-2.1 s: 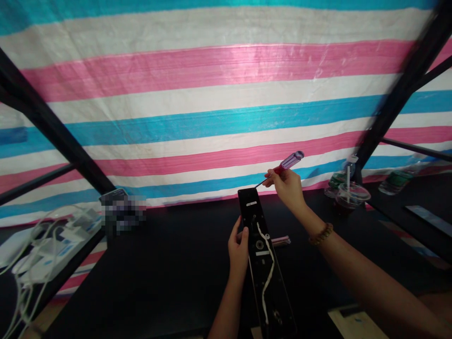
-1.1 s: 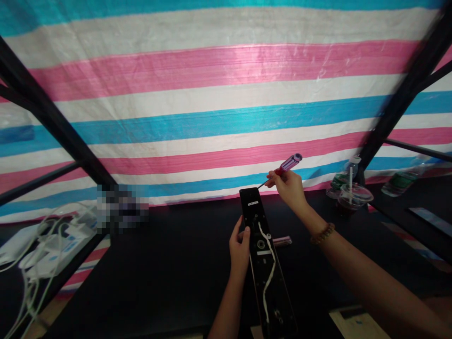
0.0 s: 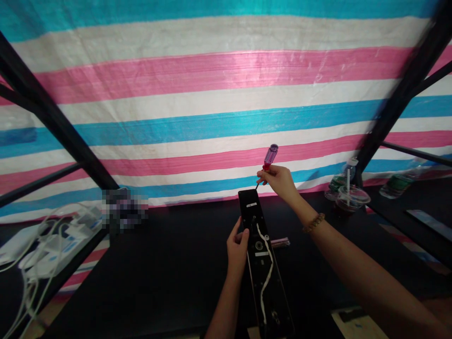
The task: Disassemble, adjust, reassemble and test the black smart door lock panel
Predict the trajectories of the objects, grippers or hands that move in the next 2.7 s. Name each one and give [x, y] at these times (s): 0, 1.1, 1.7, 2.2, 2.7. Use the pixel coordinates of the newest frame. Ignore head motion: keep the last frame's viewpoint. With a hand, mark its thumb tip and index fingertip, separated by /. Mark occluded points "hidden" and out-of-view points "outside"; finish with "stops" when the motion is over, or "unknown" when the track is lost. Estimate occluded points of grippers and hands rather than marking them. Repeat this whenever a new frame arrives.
screwdriver with purple and red handle: [267, 165] [265, 169] [276, 179] [345, 257] [363, 286]
left hand: [249, 229]/[240, 218] [249, 229]/[241, 218] [251, 232]/[241, 218] [219, 243]/[221, 235] [218, 252]/[221, 252]
right hand: [256, 171]/[260, 175] [256, 175]/[258, 177] [262, 181]/[266, 185] [326, 246]/[322, 247] [343, 275]/[338, 273]

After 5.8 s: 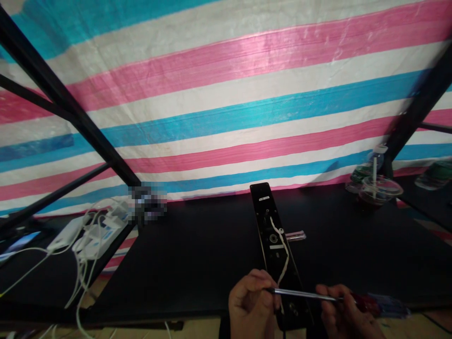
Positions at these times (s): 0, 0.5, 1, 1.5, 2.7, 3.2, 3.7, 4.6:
screwdriver with purple and red handle: hidden hidden [378, 306] [343, 255] [271, 213] [268, 211] [268, 217] [279, 217]
left hand: [264, 297]/[265, 291] [257, 279]/[260, 274] [258, 242]/[260, 240] [265, 239]/[257, 224] stops

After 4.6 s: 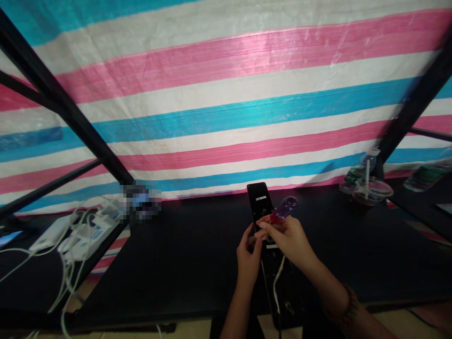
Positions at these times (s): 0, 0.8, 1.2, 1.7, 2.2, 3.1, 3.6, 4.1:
screwdriver with purple and red handle: [277, 217] [270, 216] [271, 217] [273, 221] [271, 220] [274, 217] [275, 220] [286, 221]

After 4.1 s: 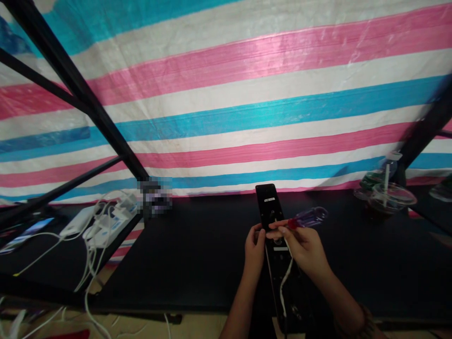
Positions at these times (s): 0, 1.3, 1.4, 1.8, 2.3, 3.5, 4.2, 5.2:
screwdriver with purple and red handle: [295, 223] [320, 237] [319, 237] [318, 235] stops
left hand: [265, 230]/[265, 227] [266, 236]/[267, 241] [266, 236]/[267, 243] [265, 236]/[269, 244] stops
right hand: [278, 228]/[272, 230] [320, 241]/[319, 241] stops

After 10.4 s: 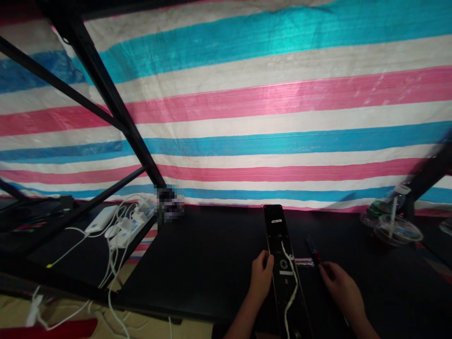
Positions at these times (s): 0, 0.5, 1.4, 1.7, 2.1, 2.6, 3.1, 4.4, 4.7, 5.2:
screwdriver with purple and red handle: [317, 259] [318, 260] [319, 261] [318, 260] [317, 259] [328, 248] [307, 261] [287, 254] [280, 245] [282, 251]
right hand: [319, 266]/[321, 267] [320, 266]/[320, 267] [321, 269]/[321, 268] [320, 268]/[321, 267] [319, 268]/[320, 267] [319, 254]/[316, 260] [294, 259]/[288, 256] [283, 257]/[274, 256] [276, 251]/[272, 256] [278, 252]/[273, 256]

